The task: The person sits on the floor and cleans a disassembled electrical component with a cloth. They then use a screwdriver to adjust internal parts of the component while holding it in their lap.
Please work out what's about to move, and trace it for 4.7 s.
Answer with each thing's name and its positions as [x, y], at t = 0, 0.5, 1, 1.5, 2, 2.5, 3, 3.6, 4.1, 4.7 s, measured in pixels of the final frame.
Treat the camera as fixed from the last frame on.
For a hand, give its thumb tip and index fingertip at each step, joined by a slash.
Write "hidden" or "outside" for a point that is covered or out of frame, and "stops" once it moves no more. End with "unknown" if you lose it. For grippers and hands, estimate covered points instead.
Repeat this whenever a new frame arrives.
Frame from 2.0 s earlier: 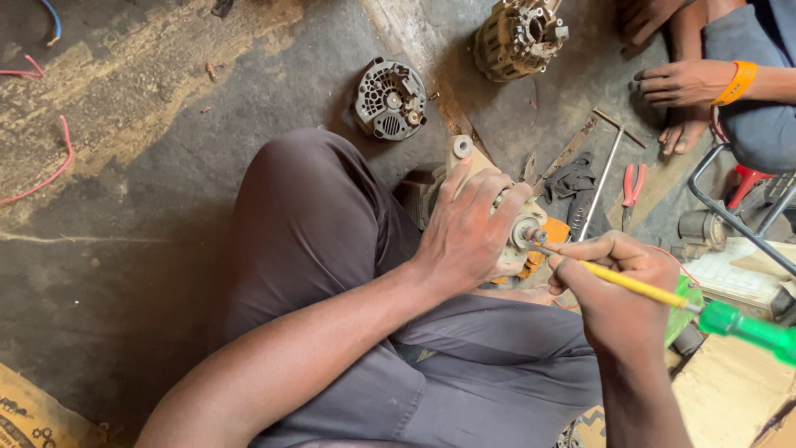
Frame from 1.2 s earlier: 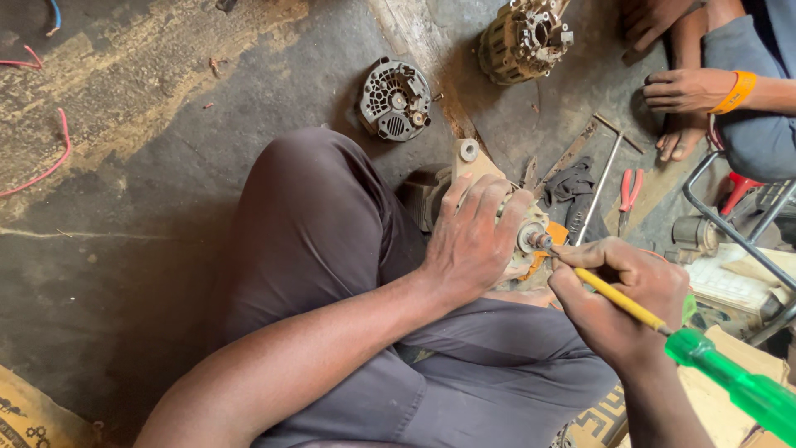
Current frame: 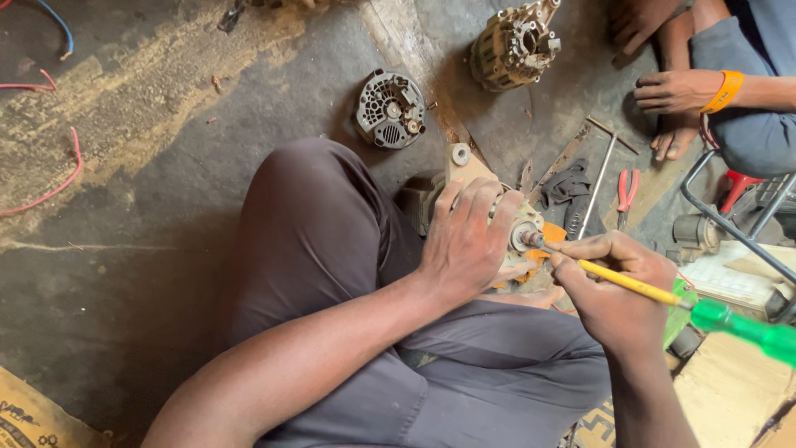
green-handled screwdriver with yellow shaft: [684, 304] [646, 345] [659, 334] [665, 314] [673, 305] [643, 326] [638, 328] [669, 307] [641, 338] [660, 322]
left hand: [536, 252]/[519, 191] [523, 269]/[521, 196] [525, 268]/[520, 198] [520, 268]/[521, 197] stops

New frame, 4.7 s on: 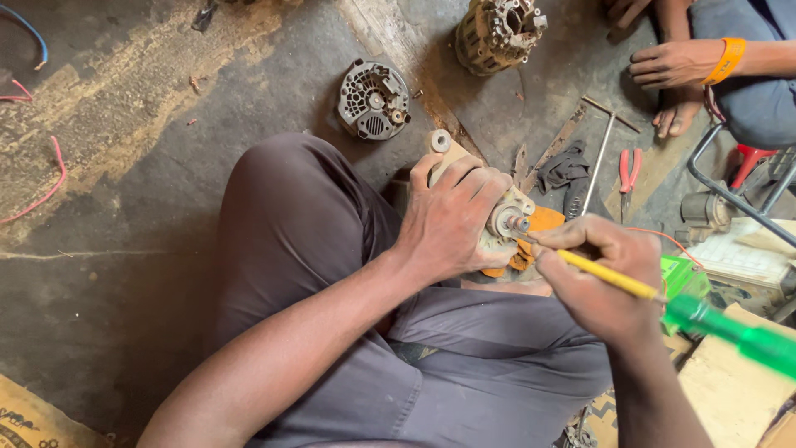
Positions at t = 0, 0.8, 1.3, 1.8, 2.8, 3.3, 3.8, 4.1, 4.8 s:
green-handled screwdriver with yellow shaft: [662, 299] [640, 320] [605, 339] [629, 328] [650, 306] [670, 267] [681, 249] [677, 257] [682, 252]
right hand: [545, 250]/[548, 239] [542, 240]/[551, 237] [532, 249]/[545, 245] [538, 250]/[545, 243] [550, 249]/[555, 234] [559, 244]/[561, 227] [559, 236]/[561, 222] [557, 230]/[559, 217] [553, 235]/[555, 222]

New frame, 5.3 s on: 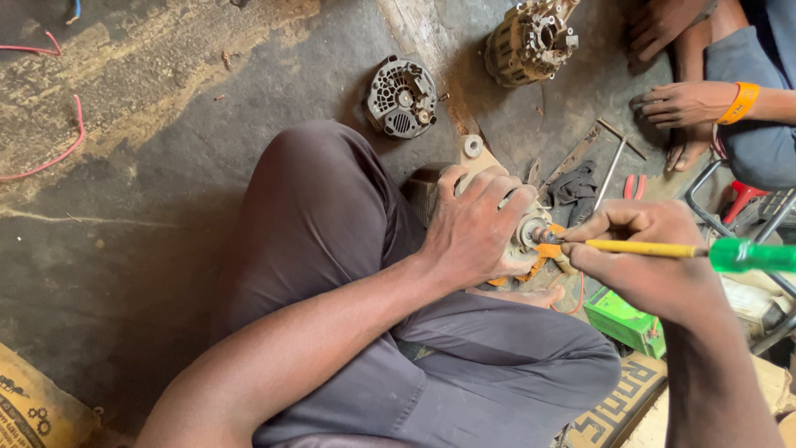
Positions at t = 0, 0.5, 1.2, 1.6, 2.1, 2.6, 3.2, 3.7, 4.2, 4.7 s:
green-handled screwdriver with yellow shaft: [700, 253] [716, 233] [653, 337] [679, 314] [638, 336] [638, 330] [608, 359] [585, 367] [610, 364] [592, 373]
right hand: [574, 252]/[572, 242] [583, 246]/[578, 237] [569, 265]/[575, 256] [568, 269]/[566, 259] [558, 266]/[565, 260] [554, 264]/[558, 257] [542, 267]/[555, 263] [539, 263]/[554, 261] [548, 263]/[559, 259] [536, 267]/[546, 265]

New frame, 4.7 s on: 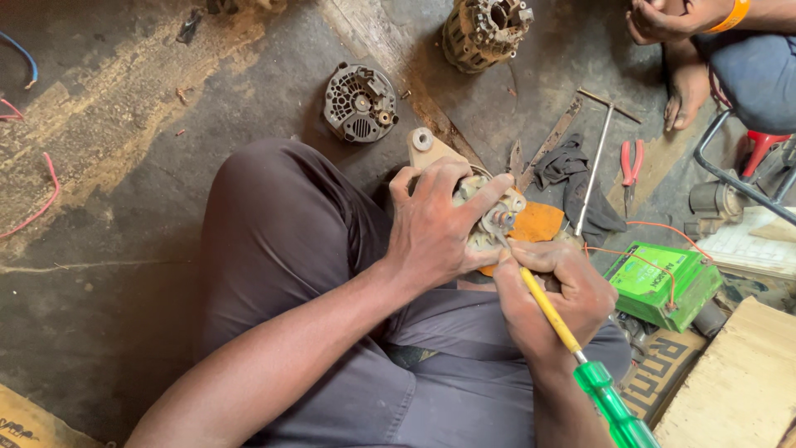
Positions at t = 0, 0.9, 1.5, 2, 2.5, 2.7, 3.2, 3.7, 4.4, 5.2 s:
green-handled screwdriver with yellow shaft: [581, 357] [648, 280] [641, 284] [643, 288] [645, 286] [614, 317] [669, 305] [682, 264] [578, 242] [631, 243]
alternator front housing with rotor: [474, 207] [471, 210] [471, 209] [472, 208] [473, 208] [472, 207] [492, 218] [487, 223] [482, 214] [477, 229]
left hand: [502, 255]/[505, 180] [504, 258]/[506, 184] [504, 250]/[507, 183] [504, 257]/[507, 183] [503, 257]/[506, 184] [503, 254]/[505, 184] [519, 259]/[497, 176] [512, 259]/[484, 180] [497, 251]/[488, 164] [483, 265]/[482, 196]
right hand: [511, 256]/[520, 252] [540, 244]/[537, 231] [537, 238]/[541, 226] [537, 243]/[542, 230] [532, 246]/[533, 233] [526, 245]/[534, 238] [578, 245]/[584, 237] [594, 228]/[583, 227] [527, 203]/[523, 202] [583, 216]/[579, 216]

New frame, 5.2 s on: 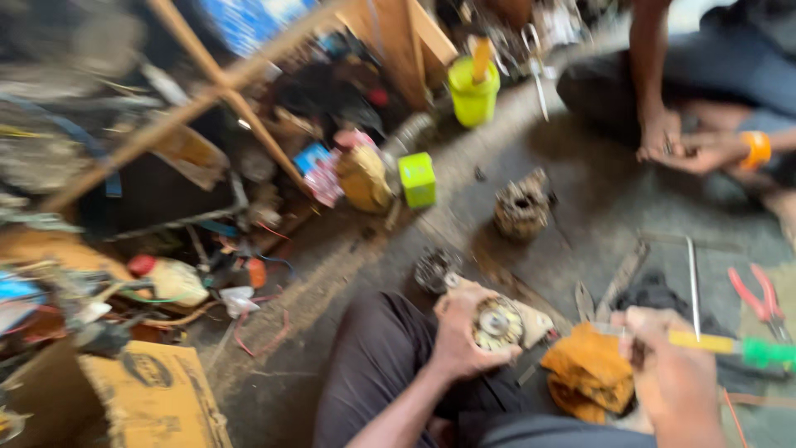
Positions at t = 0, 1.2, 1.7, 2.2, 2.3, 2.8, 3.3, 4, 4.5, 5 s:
green-handled screwdriver with yellow shaft: [715, 343] hidden hidden [642, 390] [687, 376] [695, 374] [626, 396] [547, 427] [626, 416] [628, 416]
alternator front housing with rotor: [498, 321] [499, 309] [516, 311] [518, 315] [518, 319] [507, 314] [496, 317] [504, 316] stops
left hand: [514, 352]/[493, 297] [509, 347]/[476, 282] [524, 352]/[495, 289] [530, 359]/[505, 296] [530, 361]/[509, 299] [538, 372]/[506, 289] [531, 365]/[508, 298] [539, 357]/[508, 301] stops

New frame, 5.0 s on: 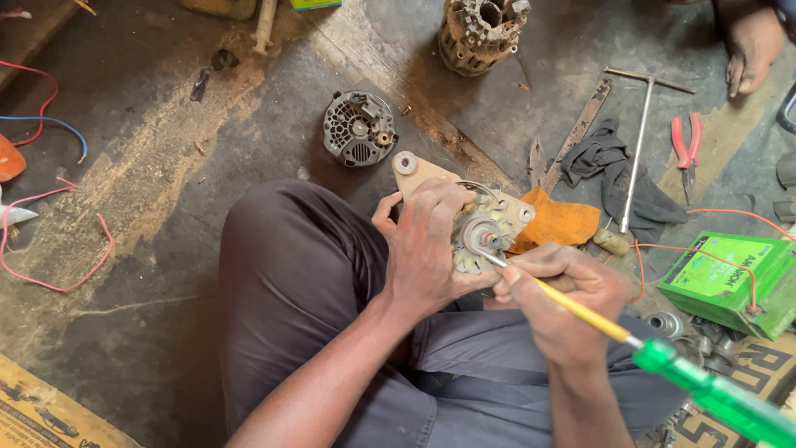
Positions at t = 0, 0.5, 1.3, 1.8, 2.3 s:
green-handled screwdriver with yellow shaft: [633, 341] [645, 332] [609, 193] [577, 200] [556, 202]
alternator front housing with rotor: [468, 221] [469, 225] [477, 226] [486, 226] [479, 222]
left hand: [510, 266]/[467, 195] [512, 269]/[468, 197] [512, 279]/[473, 181] [417, 217]/[366, 150] [502, 275]/[480, 183]
right hand: [515, 267]/[517, 269] [522, 267]/[525, 269] [564, 239]/[572, 237] [548, 236]/[566, 248] [535, 238]/[556, 246]

